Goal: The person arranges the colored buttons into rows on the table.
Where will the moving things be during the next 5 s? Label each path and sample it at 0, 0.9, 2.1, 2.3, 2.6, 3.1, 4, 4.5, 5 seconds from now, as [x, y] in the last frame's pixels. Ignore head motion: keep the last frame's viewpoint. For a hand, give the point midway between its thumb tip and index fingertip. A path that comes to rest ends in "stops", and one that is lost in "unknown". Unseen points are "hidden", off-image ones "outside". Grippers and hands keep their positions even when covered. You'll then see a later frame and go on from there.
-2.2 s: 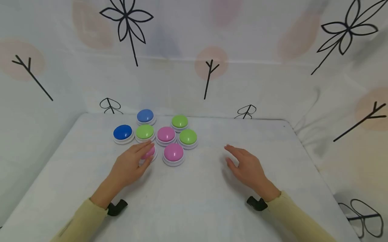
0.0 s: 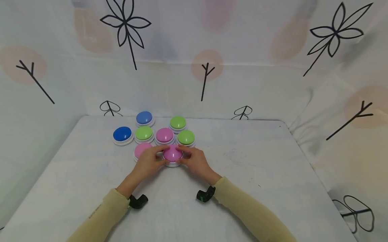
magenta-pink button with white base: [173, 156] [187, 162] [186, 166] stops
green button with white base: [186, 138] [186, 138] [186, 138] [186, 138] [186, 138] [186, 138] [190, 138] [198, 141] [207, 151]
left hand: [175, 154] [189, 162] [186, 157] [185, 150] [185, 143] [189, 140] [190, 138] [200, 140] [209, 151]
right hand: [181, 155] [196, 162] [198, 160] [201, 153] [201, 145] [196, 140] [199, 139] [208, 142] [218, 153]

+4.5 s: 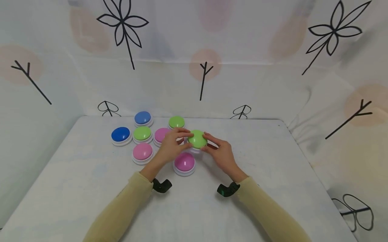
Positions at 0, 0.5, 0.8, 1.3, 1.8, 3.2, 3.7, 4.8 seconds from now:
green button with white base: [197, 141] [206, 151] [209, 156] [208, 161] [209, 164] stops
left hand: [198, 140] [208, 150] [211, 156] [211, 161] [211, 163] [190, 155] [161, 153] [147, 151]
right hand: [207, 142] [217, 152] [219, 158] [220, 163] [220, 166] [212, 156] [193, 151] [158, 150]

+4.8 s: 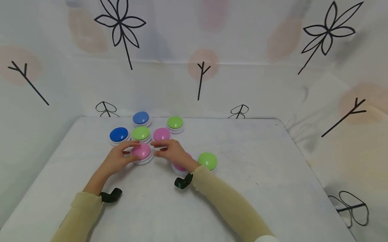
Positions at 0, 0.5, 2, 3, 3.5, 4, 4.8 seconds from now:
light pink button with white base: [142, 153] [142, 154] [148, 146] [172, 148] [188, 151] [206, 155] [228, 156]
left hand: [145, 151] [146, 152] [153, 145] [174, 148] [190, 150] [207, 153] [230, 154]
right hand: [157, 149] [152, 153] [158, 146] [181, 147] [198, 150] [215, 155] [238, 156]

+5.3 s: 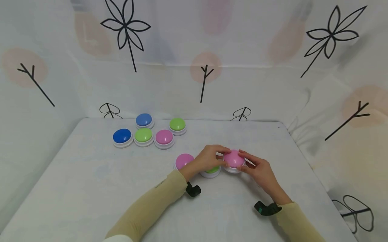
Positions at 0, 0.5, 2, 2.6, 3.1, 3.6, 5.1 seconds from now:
left hand: [236, 159] [236, 164] [231, 159] [210, 154] [179, 146] [163, 140] [168, 139]
right hand: [244, 160] [242, 165] [243, 157] [228, 152] [207, 146] [186, 140] [174, 137]

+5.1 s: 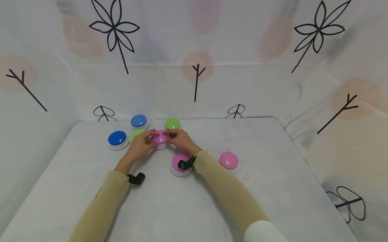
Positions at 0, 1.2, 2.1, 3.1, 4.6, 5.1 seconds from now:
magenta-pink button with white base: [159, 138] [157, 139] [166, 136] [201, 148] [247, 155] [256, 159]
left hand: [163, 139] [162, 138] [169, 135] [203, 147] [248, 155] [258, 158]
right hand: [169, 137] [165, 138] [174, 135] [210, 147] [258, 154] [268, 158]

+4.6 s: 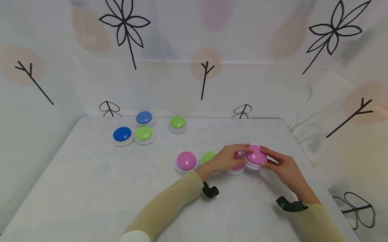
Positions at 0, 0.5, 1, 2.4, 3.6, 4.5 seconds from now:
magenta-pink button with white base: [255, 157] [264, 161] [258, 164] stops
left hand: [256, 157] [266, 160] [262, 161] [262, 161] [236, 144] [197, 132]
right hand: [266, 155] [276, 160] [269, 164] [273, 159] [259, 152] [230, 137]

